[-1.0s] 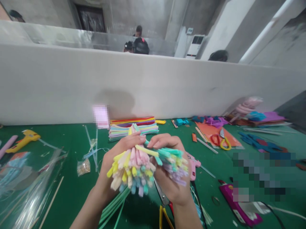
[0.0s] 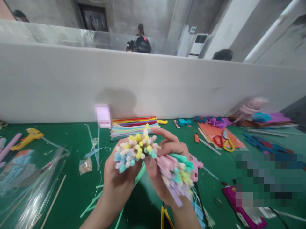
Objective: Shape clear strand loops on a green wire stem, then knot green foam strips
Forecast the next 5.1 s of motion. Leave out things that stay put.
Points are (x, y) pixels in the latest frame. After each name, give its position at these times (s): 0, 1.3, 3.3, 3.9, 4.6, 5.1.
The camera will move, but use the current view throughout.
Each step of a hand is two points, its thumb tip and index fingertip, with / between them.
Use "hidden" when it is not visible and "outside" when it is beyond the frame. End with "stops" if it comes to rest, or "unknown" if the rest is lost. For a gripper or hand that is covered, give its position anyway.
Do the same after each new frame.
bundle of pastel pipe cleaners: (152, 160) (157, 161) hidden hidden (151, 184) (144, 182)
single yellow pipe cleaner: hidden hidden hidden (112, 183) (143, 181) (143, 178)
right hand: (145, 156)/(157, 155) (153, 151)/(156, 146) unknown

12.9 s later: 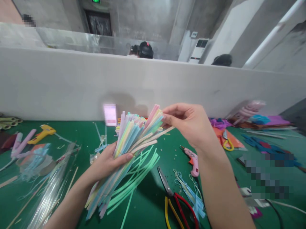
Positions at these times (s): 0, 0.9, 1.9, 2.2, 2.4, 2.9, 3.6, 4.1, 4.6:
bundle of pastel pipe cleaners: (122, 156) (122, 169) (58, 184) (75, 176) (89, 173) (107, 177) stops
small bunch of mint green pipe cleaners: hidden (146, 140) (163, 130) (154, 144) (147, 159) (134, 172) hidden hidden hidden
single cream pipe cleaner: hidden hidden hidden hidden (162, 178) (162, 178) (153, 162) (170, 151) (163, 149)
few pink and yellow pipe cleaners: hidden hidden (167, 136) (169, 142) (169, 142) (169, 142) (169, 142) (169, 142) (163, 141)
single mint green pipe cleaner: hidden hidden (75, 138) (92, 126) (107, 121) (134, 131) (134, 137) (132, 135) (126, 135)
left hand: (132, 153)/(131, 147) (134, 182)/(134, 164) (61, 197)/(76, 178) (85, 176)/(93, 164) (100, 168)/(110, 146) (123, 166)/(129, 160) (118, 175)/(127, 162) (116, 175)/(126, 161) (114, 174)/(123, 156)
right hand: (154, 118)/(159, 117) (158, 113)/(161, 112) (193, 100)/(195, 101) (176, 109)/(180, 108) (158, 119)/(160, 119) (147, 143)/(146, 140) (166, 138)/(163, 133) (175, 136)/(172, 132) (163, 146)/(160, 141)

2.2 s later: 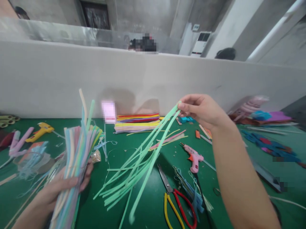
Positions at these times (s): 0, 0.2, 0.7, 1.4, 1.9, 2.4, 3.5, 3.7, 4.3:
bundle of pastel pipe cleaners: (73, 175) (86, 172) (106, 175) (105, 176) (105, 175) (104, 176) (101, 167) (111, 159) (106, 159)
small bunch of mint green pipe cleaners: (153, 141) (146, 157) (134, 170) hidden hidden hidden hidden hidden hidden
single cream pipe cleaner: hidden (162, 176) (162, 176) (152, 159) (170, 148) (163, 146) hidden hidden hidden
single mint green pipe cleaner: (88, 124) (104, 118) (133, 128) (133, 135) (131, 133) (125, 133) (123, 125) (141, 120) (146, 128)
left hand: (82, 175)/(92, 162) (98, 166)/(108, 144) (122, 163)/(128, 157) (117, 173)/(126, 159) (114, 173)/(125, 158) (112, 172)/(122, 154) (112, 164)/(113, 156) (122, 160)/(123, 148) (121, 159)/(122, 140)
right hand: (176, 105)/(180, 104) (157, 115)/(159, 116) (147, 140)/(146, 137) (166, 135)/(163, 130) (175, 133)/(172, 129) (163, 143)/(160, 138) (137, 115)/(135, 113) (146, 118)/(140, 118) (164, 109)/(162, 112)

